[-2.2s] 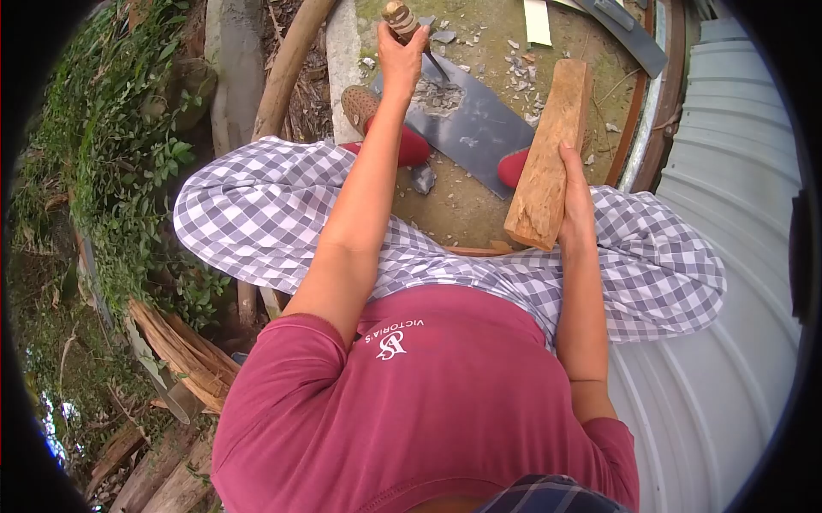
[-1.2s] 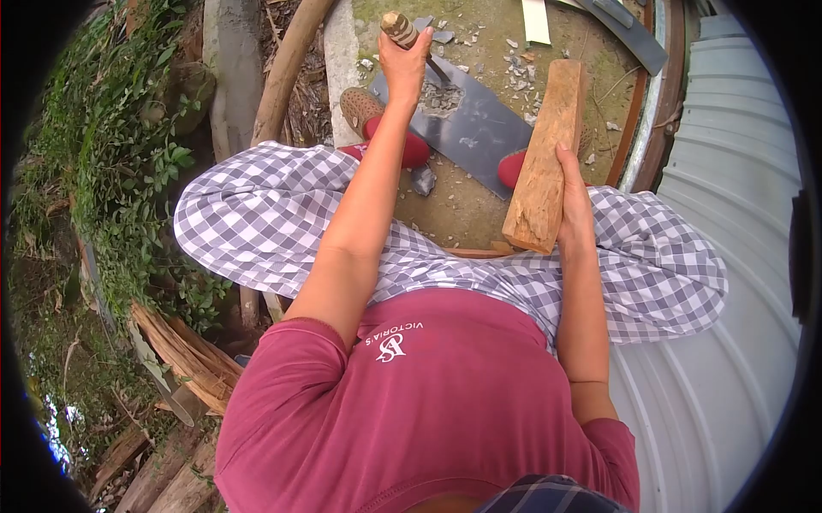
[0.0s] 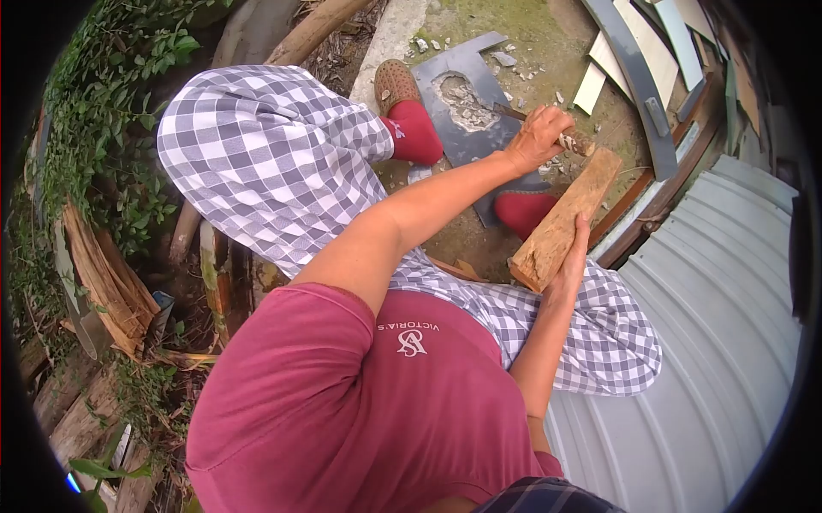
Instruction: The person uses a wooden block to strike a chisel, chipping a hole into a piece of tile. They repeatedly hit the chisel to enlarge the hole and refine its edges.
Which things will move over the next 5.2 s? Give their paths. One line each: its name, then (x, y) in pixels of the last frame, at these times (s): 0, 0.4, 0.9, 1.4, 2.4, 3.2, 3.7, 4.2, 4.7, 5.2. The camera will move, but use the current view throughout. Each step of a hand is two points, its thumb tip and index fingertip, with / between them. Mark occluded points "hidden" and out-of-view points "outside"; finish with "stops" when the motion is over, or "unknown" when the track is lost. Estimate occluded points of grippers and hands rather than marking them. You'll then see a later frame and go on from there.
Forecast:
long wooden block: (568, 218) (598, 220) (609, 200) (655, 272) (697, 286) (667, 265) (619, 234) (606, 233) (598, 228) (615, 229)
right hand: (582, 213)/(558, 210) (600, 228)/(591, 216) (587, 211)/(602, 202) (650, 269)/(648, 242) (699, 296)/(687, 266) (640, 252)/(650, 241) (616, 238)/(611, 222) (606, 234)/(603, 221) (597, 228)/(595, 216) (614, 234)/(610, 221)

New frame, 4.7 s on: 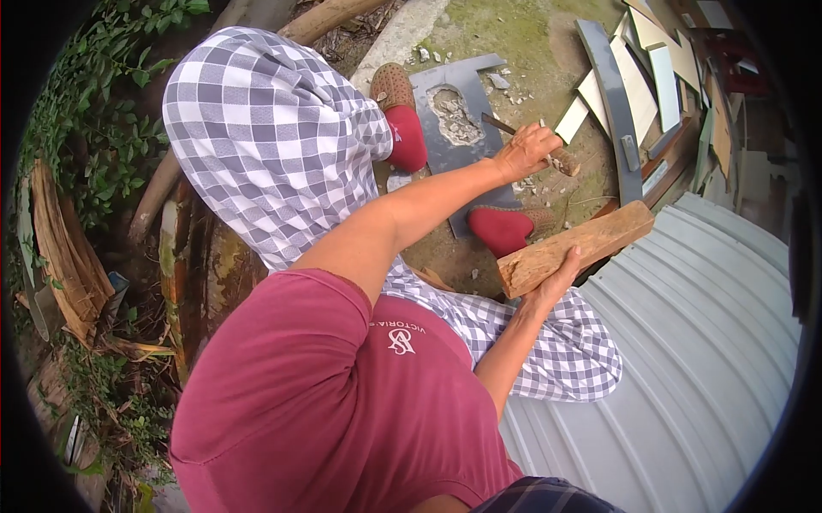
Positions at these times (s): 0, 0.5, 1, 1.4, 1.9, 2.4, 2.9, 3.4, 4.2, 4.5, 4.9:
wooden-handled chisel: (530, 144) (530, 140) (529, 139) (531, 139) (530, 139) (531, 139) (531, 139) (510, 169) (540, 156) (524, 136) (526, 138)
long wooden block: (577, 249) (593, 251) (564, 211) (632, 248) (694, 323) (698, 344) (626, 257) (605, 259) (609, 241) (599, 251) (596, 248)
left hand: (545, 161)/(558, 146) (544, 159)/(556, 143) (546, 151)/(557, 135) (545, 153)/(556, 138) (545, 154)/(555, 139) (545, 154)/(554, 138) (545, 154)/(554, 138) (514, 189)/(525, 188) (554, 173)/(557, 162) (538, 154)/(547, 141) (539, 155)/(549, 142)
right hand: (578, 248)/(573, 238) (594, 255)/(588, 243) (564, 218)/(562, 206) (614, 249)/(621, 243) (695, 322)/(687, 292) (697, 337)/(687, 313) (620, 267)/(612, 251) (611, 266)/(595, 254) (601, 254)/(600, 240) (598, 258)/(591, 246) (597, 254)/(589, 243)

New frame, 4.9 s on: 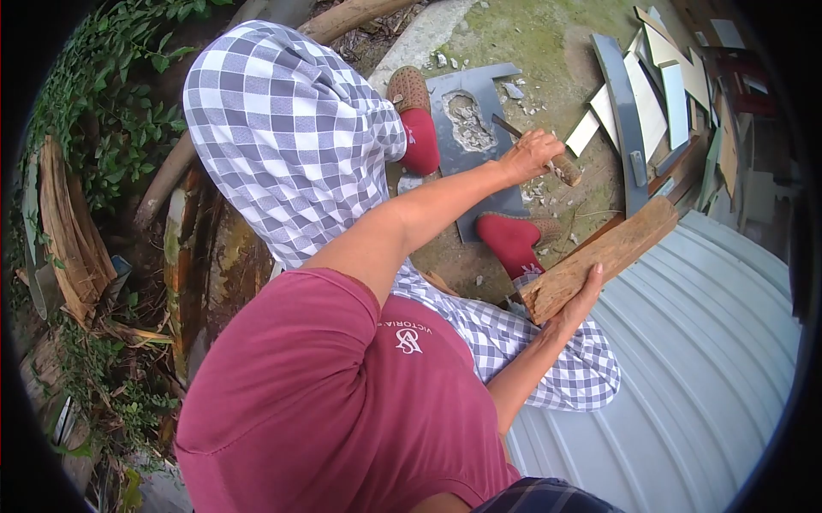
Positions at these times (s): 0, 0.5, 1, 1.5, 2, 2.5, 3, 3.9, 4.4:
wooden-handled chisel: (536, 149) (539, 147) (539, 142) (539, 139) (542, 139) (542, 138) (541, 140) (570, 148) (537, 138)
long wooden block: (600, 260) (615, 260) (565, 208) (564, 198) (664, 277) (678, 302) (598, 232) (595, 259) (589, 257)
left hand: (548, 166)/(559, 154) (555, 160)/(564, 149) (555, 150)/(565, 138) (553, 155)/(561, 143) (557, 151)/(560, 139) (558, 155)/(563, 140) (556, 155)/(558, 142) (585, 166)/(590, 150) (550, 155)/(556, 141)
right hand: (600, 266)/(593, 255) (609, 271)/(611, 260) (562, 211)/(567, 203) (548, 207)/(559, 201) (652, 273)/(646, 253) (673, 300)/(664, 279) (586, 249)/(589, 237) (593, 270)/(590, 258) (588, 266)/(586, 255)

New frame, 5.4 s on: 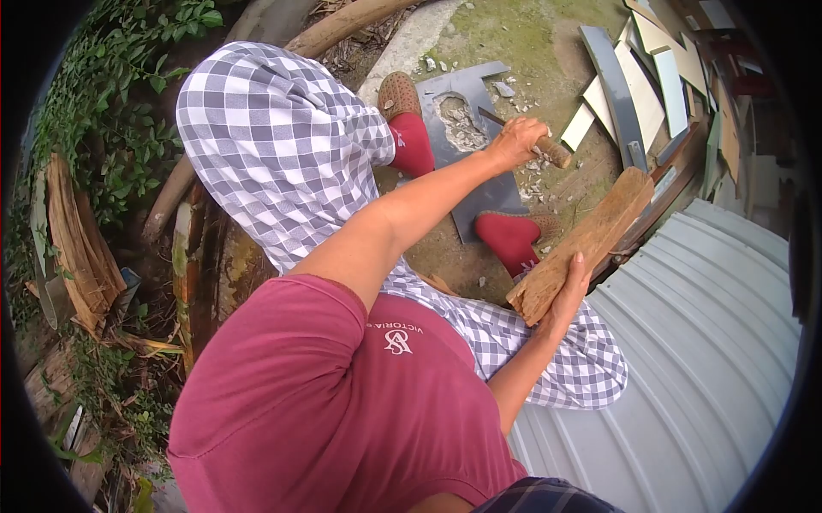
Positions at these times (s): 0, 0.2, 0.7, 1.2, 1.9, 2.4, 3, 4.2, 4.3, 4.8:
long wooden block: (582, 245) (581, 246) (621, 245) (605, 199) (690, 252) (638, 232) (654, 243) (676, 269) (633, 241) (612, 244)
right hand: (581, 255)/(581, 244) (581, 254)/(580, 244) (615, 258)/(615, 243) (599, 214)/(601, 203) (681, 268)/(672, 241) (637, 247)/(627, 230) (648, 257)/(640, 235) (665, 264)/(651, 241) (618, 239)/(615, 227) (606, 256)/(599, 242)

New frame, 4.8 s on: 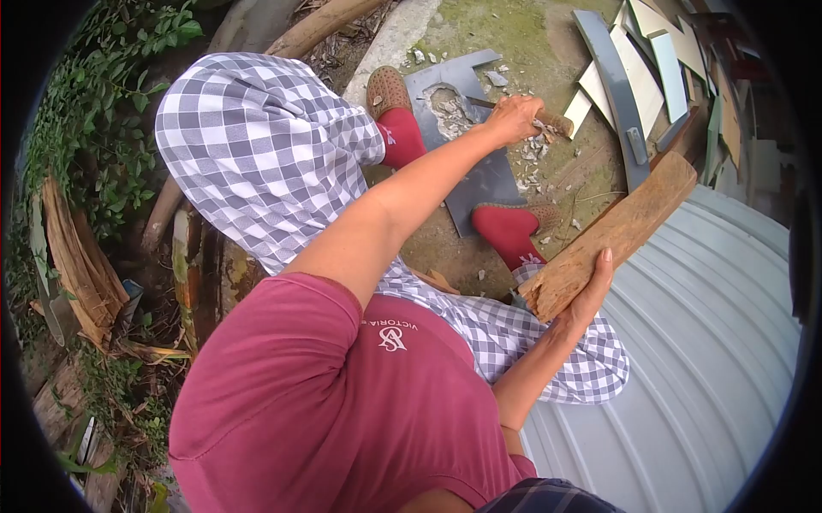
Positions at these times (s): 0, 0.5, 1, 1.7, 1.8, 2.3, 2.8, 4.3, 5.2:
wooden-handled chisel: (520, 114) (523, 117) (516, 131) (528, 100) (530, 98) (526, 94) (524, 121) (506, 79) (506, 84)
long wooden block: (610, 237) (589, 237) (585, 238) (585, 240) (583, 236) (582, 233) (587, 241) (604, 229) (558, 126)
left hand: (541, 129)/(538, 112) (550, 134)/(544, 120) (541, 145)/(539, 135) (555, 111)/(551, 97) (556, 108)/(552, 95) (552, 96)/(548, 86) (549, 134)/(549, 125) (537, 82)/(531, 73) (538, 89)/(533, 73)
right hand: (604, 251)/(597, 235) (587, 251)/(578, 237) (585, 249)/(578, 237) (586, 250)/(576, 239) (584, 246)/(571, 237) (587, 241)/(572, 236) (591, 248)/(573, 236) (602, 242)/(595, 227) (555, 150)/(569, 133)

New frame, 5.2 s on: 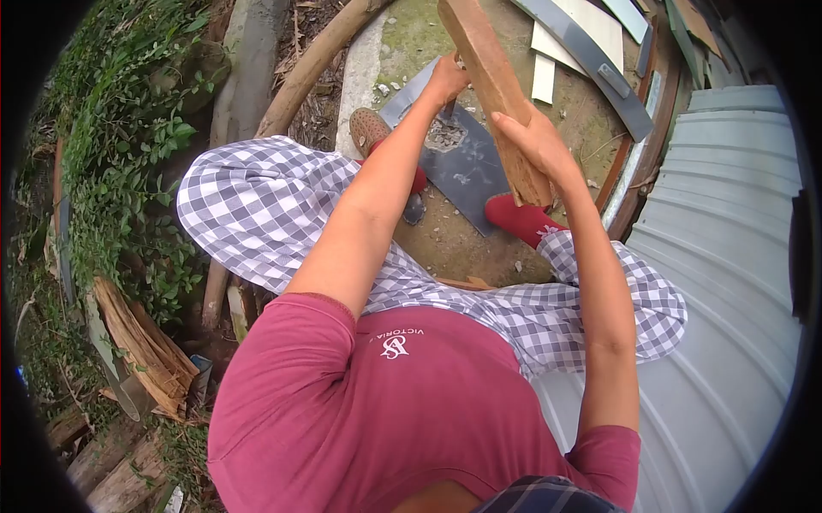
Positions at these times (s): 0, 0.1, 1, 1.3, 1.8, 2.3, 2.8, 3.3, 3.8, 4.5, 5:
wooden-handled chisel: (455, 80) (454, 81) (455, 144) (444, 109) (457, 104) (464, 103) (466, 97) (469, 98) (474, 96) (440, 136) (410, 122)
long wooden block: (497, 92) (500, 90) (569, 169) (593, 171) (595, 175) (588, 173) (618, 141) (609, 115) (576, 102) (607, 175) (613, 170)
left hand: (483, 70)/(473, 58) (483, 71)/(474, 60) (477, 146)/(472, 137) (464, 101)/(455, 94) (478, 102)/(473, 99) (482, 103)/(476, 99) (485, 98)/(472, 92) (487, 100)/(477, 94) (492, 101)/(483, 89) (459, 137)/(454, 128) (423, 115)/(412, 113)
right hand: (499, 115)/(516, 94) (500, 104)/(517, 88) (569, 190)/(563, 183) (591, 192)/(582, 183) (594, 193)/(584, 185) (586, 190)/(578, 183) (617, 130)/(613, 111) (604, 74)/(603, 43) (557, 105)/(588, 67) (604, 187)/(600, 179) (609, 187)/(607, 172)

